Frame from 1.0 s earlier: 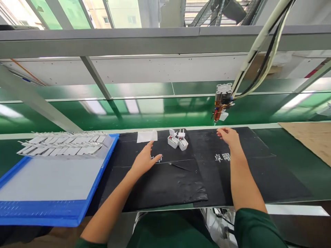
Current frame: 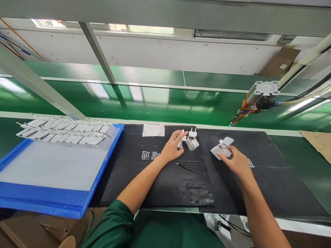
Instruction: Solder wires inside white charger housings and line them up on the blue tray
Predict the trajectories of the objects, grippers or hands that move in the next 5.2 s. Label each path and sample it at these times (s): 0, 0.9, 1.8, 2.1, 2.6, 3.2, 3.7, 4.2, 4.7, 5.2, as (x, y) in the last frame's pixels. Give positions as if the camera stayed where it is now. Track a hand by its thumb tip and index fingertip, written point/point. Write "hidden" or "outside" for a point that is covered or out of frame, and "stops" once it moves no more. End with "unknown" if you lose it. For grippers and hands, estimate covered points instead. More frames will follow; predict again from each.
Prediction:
white charger housing: (180, 140) (174, 135) (174, 135) (175, 135) (174, 138) (162, 128) (153, 150) (157, 160) (164, 166) (166, 175)
orange and silver pneumatic dispenser: (252, 105) (224, 97) (185, 114) (171, 120) (159, 132) (170, 133) hidden (217, 106) (245, 119) (245, 119)
black tweezers: (186, 167) (186, 167) (186, 167) (186, 167) (186, 167) (186, 167) (186, 167) (186, 167) (186, 167) (202, 184)
left hand: (181, 147)/(186, 133) (178, 140)/(177, 132) (180, 138)/(177, 130) (180, 139)/(176, 132) (183, 140)/(176, 136) (168, 132)/(165, 125) (159, 151)/(154, 146) (164, 165)/(162, 154) (171, 172)/(167, 165) (173, 181)/(168, 175)

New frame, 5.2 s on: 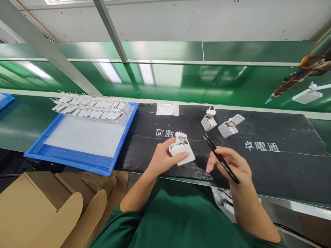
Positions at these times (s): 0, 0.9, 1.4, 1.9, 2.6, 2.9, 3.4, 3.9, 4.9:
white charger housing: (182, 149) (186, 158) (186, 159) (166, 137) (163, 129) (162, 136) (162, 136) (159, 136) (148, 120)
white charger housing: (307, 95) (307, 95) (307, 95) (307, 95) (307, 95) (307, 95) (307, 95) (307, 95) (203, 87)
black tweezers: (221, 158) (216, 167) (215, 166) (226, 151) (218, 148) (216, 148) (215, 149) (200, 146) (199, 148)
left hand: (188, 154)/(182, 150) (195, 168)/(188, 158) (194, 168)/(188, 158) (165, 140)/(170, 136) (160, 132)/(161, 133) (166, 142)/(162, 135) (164, 133)/(166, 123) (162, 137)/(162, 129) (152, 123)/(146, 118)
right hand: (220, 164)/(216, 150) (202, 162)/(194, 156) (202, 160)/(193, 156) (218, 149)/(211, 145) (211, 146)/(206, 143) (210, 147)/(205, 144) (208, 147)/(204, 145) (203, 148)/(194, 141) (201, 92)/(203, 90)

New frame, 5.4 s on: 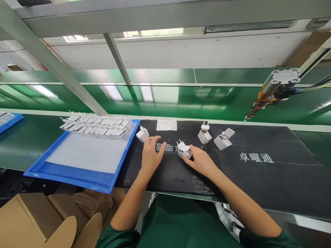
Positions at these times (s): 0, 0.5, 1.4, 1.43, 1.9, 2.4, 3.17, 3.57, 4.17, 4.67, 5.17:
white charger housing: (184, 151) (185, 156) (175, 154) (174, 156) (157, 169) (158, 155) (160, 156) (162, 156) (164, 161) (137, 170) (133, 158)
orange and silver pneumatic dispenser: (267, 96) (267, 96) (267, 96) (267, 96) (264, 93) (221, 104) (211, 135) (201, 147) (200, 128) (200, 118) (227, 99)
left hand: (163, 142)/(160, 138) (185, 152)/(179, 146) (181, 157)/(179, 144) (180, 156)/(179, 145) (175, 161)/(178, 154) (176, 156)/(175, 147) (182, 154)/(180, 147) (183, 156)/(181, 147) (187, 157)/(182, 144) (168, 163)/(169, 156) (167, 163)/(167, 157)
right hand: (185, 158)/(185, 151) (180, 165)/(182, 152) (195, 154)/(191, 144) (201, 151)/(196, 142) (242, 106)/(246, 98) (194, 129)/(196, 112) (186, 150)/(186, 133) (183, 162)/(182, 139) unknown

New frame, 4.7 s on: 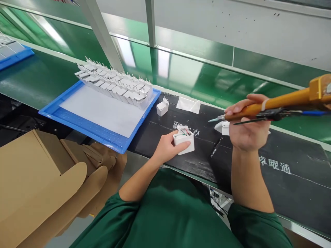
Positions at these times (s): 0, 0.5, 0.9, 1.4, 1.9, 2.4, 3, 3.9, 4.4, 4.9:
white charger housing: (184, 141) (181, 136) (182, 141) (194, 164) (196, 160) (197, 159) (196, 159) (186, 141) (186, 139) (184, 142)
orange and silver pneumatic dispenser: (318, 93) (290, 89) (301, 97) outside stops
black tweezers: (216, 147) (216, 147) (216, 147) (217, 151) (245, 173) (221, 165) (226, 166) (219, 147) (224, 147) (224, 147)
left hand: (188, 143)/(187, 137) (186, 143)/(186, 136) (187, 147)/(186, 140) (199, 168)/(198, 158) (199, 164)/(197, 158) (201, 165)/(194, 163) (200, 164)/(196, 160) (187, 143)/(187, 136) (187, 139)/(190, 127) (188, 143)/(189, 136)
right hand: (244, 115)/(247, 99) (256, 98)/(280, 86) (269, 108)/(288, 101) (226, 153)/(214, 147) (226, 167)/(235, 165) (209, 163)/(210, 161) (213, 164)/(219, 163) (216, 150)/(209, 145) (187, 150)/(187, 138) (186, 148)/(185, 139)

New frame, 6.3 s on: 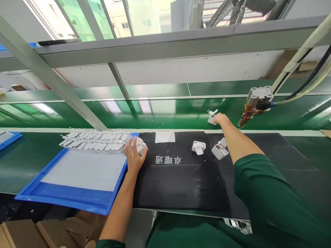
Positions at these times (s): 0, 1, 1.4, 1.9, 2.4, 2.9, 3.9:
white charger housing: (213, 118) (189, 168) (186, 168) (180, 165) (172, 173) (168, 166) (170, 166)
orange and silver pneumatic dispenser: (252, 109) (252, 109) (252, 109) (252, 109) (232, 106) (214, 104) (222, 143)
left hand: (146, 147)/(135, 138) (173, 164)/(174, 153) (183, 165)/(184, 161) (186, 173)/(182, 158) (179, 170)/(179, 165) (179, 168)/(175, 159) (184, 166)/(180, 157)
right hand: (208, 117)/(211, 114) (192, 180)/(189, 162) (186, 179)/(186, 164) (186, 174)/(184, 160) unknown

